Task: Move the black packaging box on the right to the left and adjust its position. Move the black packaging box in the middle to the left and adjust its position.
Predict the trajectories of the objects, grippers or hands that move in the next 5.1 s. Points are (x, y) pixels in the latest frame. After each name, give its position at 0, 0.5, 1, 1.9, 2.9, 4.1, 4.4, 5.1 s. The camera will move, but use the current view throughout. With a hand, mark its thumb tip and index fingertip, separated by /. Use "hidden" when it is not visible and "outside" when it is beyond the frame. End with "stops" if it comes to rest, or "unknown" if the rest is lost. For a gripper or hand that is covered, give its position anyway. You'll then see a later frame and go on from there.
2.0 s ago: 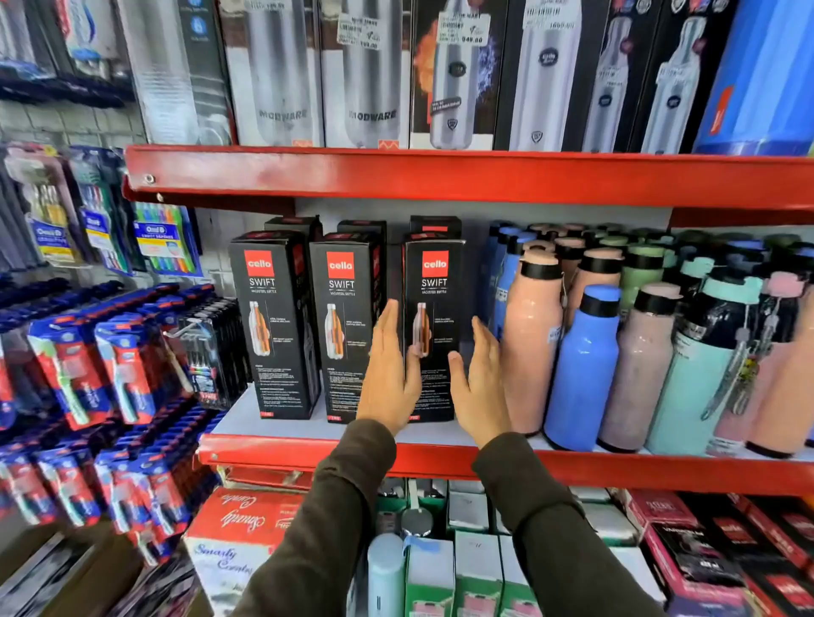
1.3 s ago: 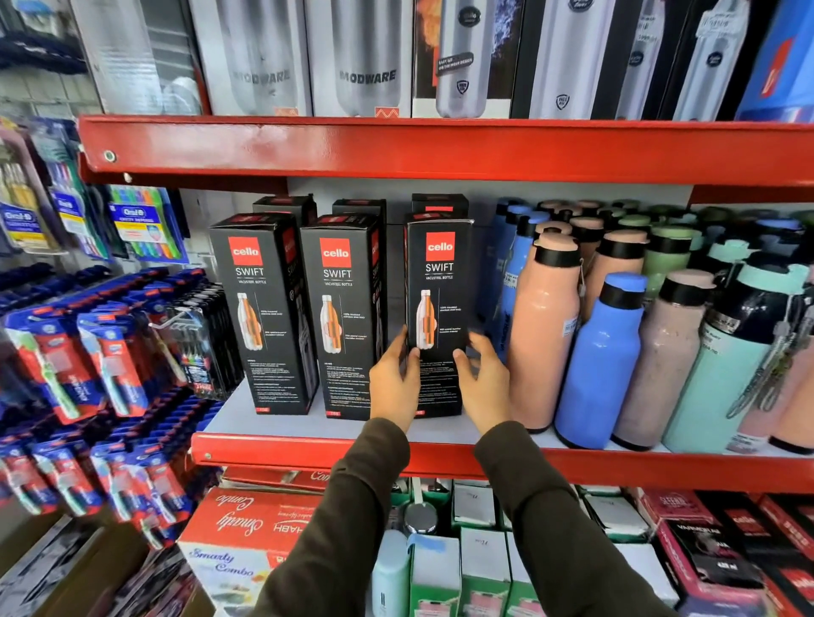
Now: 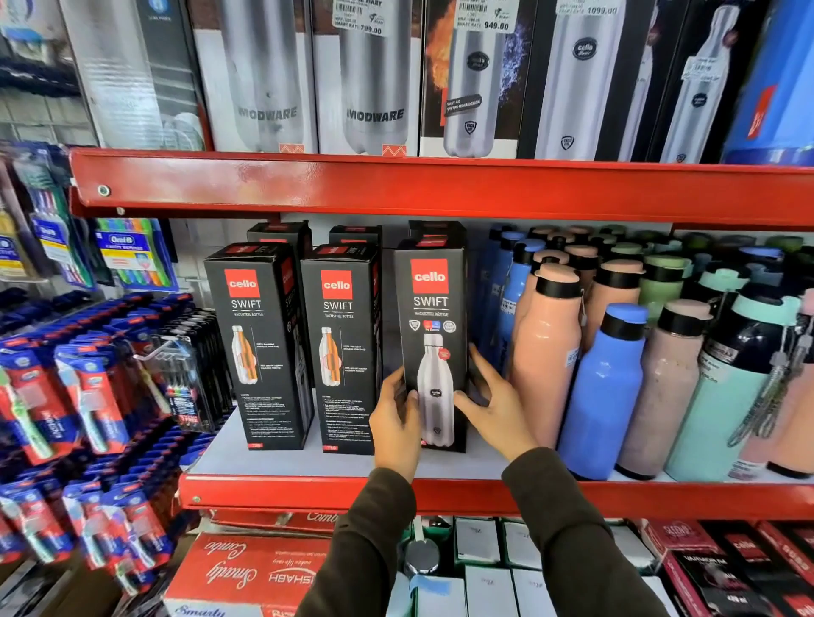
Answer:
left hand: (411, 395)/(403, 370) (418, 394)/(411, 370) (416, 394)/(407, 370) (350, 402)/(324, 368) (299, 399)/(324, 384) (326, 410)/(318, 379) (328, 410)/(318, 380) (274, 409)/(261, 383)
right hand: (451, 395)/(469, 344) (457, 394)/(463, 346) (455, 395)/(462, 346) (415, 404)/(415, 379) (324, 413)/(373, 372) (366, 409)/(381, 365) (369, 407)/(385, 368) (321, 411)/(322, 393)

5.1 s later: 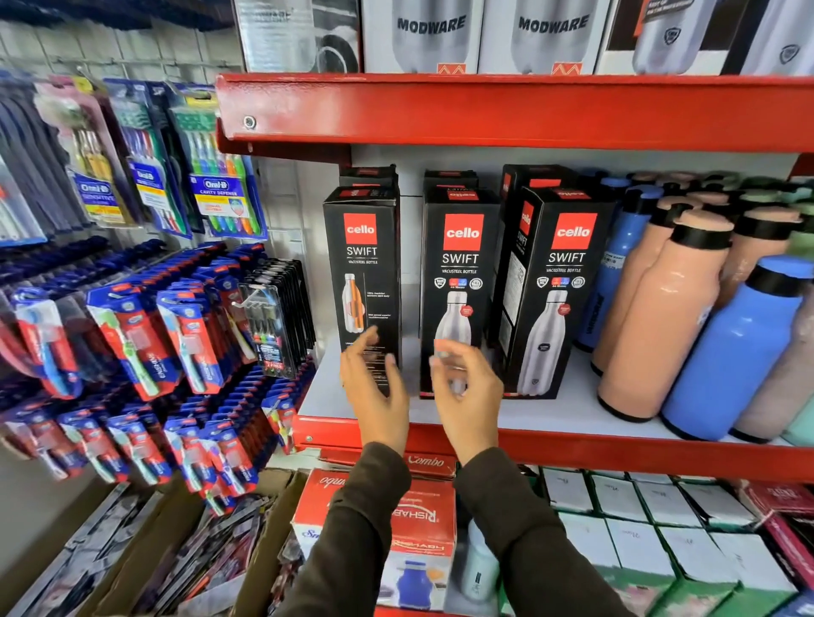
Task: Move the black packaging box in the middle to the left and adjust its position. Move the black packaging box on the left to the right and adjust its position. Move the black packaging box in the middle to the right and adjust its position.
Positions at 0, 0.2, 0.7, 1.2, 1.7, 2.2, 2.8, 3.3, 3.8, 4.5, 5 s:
black Cello Swift bottle box: (364, 293) (364, 293) (371, 292) (353, 294) (350, 291) (355, 291) (354, 303) (351, 307) (343, 309) stops
left hand: (388, 357)/(375, 332) (356, 350)/(327, 322) (318, 342)/(337, 328) (311, 342)/(323, 327) (325, 346)/(322, 320) (329, 345)/(326, 325) (326, 363)/(319, 339) (321, 374)/(313, 350) (354, 365)/(356, 337) (428, 349)/(424, 340) (420, 369)/(415, 360)
right hand: (437, 361)/(437, 343) (399, 361)/(403, 332) (359, 364)/(387, 331) (339, 358)/(380, 319) (366, 354)/(384, 311) (373, 350)/(384, 317) (374, 361)/(379, 335) (371, 372)/(380, 346) (469, 345)/(481, 320) (470, 355)/(479, 342) (468, 376)/(476, 353)

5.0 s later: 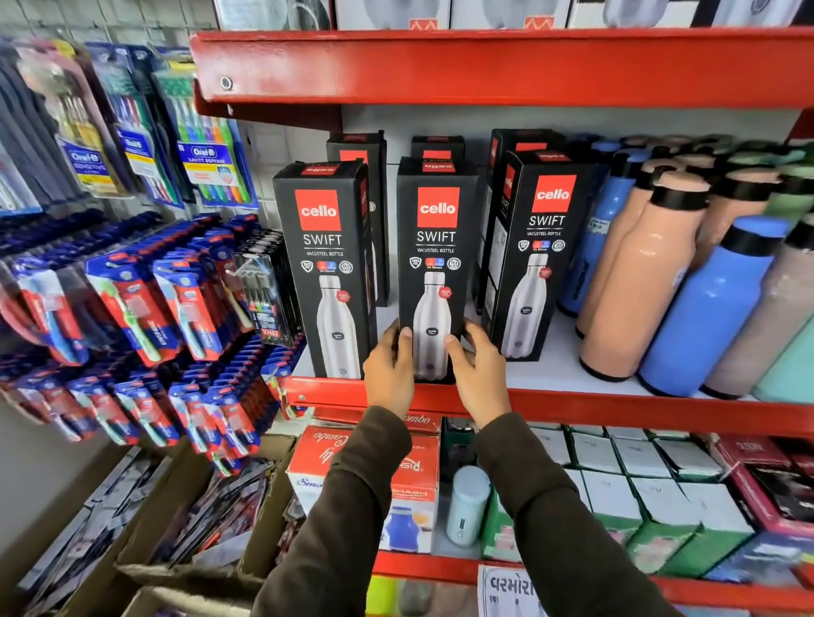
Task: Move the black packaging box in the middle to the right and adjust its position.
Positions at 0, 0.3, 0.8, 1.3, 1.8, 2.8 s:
black Cello Swift bottle box: (537, 254) (537, 254) (537, 254) (537, 254) (532, 261) (547, 279)
left hand: (404, 330)/(401, 323) (404, 340)/(399, 329) (411, 347)/(395, 320) (513, 326)/(491, 300) (501, 321)/(496, 317) (508, 350)/(501, 342)
right hand: (451, 337)/(459, 316) (451, 346)/(459, 326) (496, 340)/(499, 321) (545, 319)/(561, 299) (545, 319)/(550, 307) (559, 351)/(557, 337)

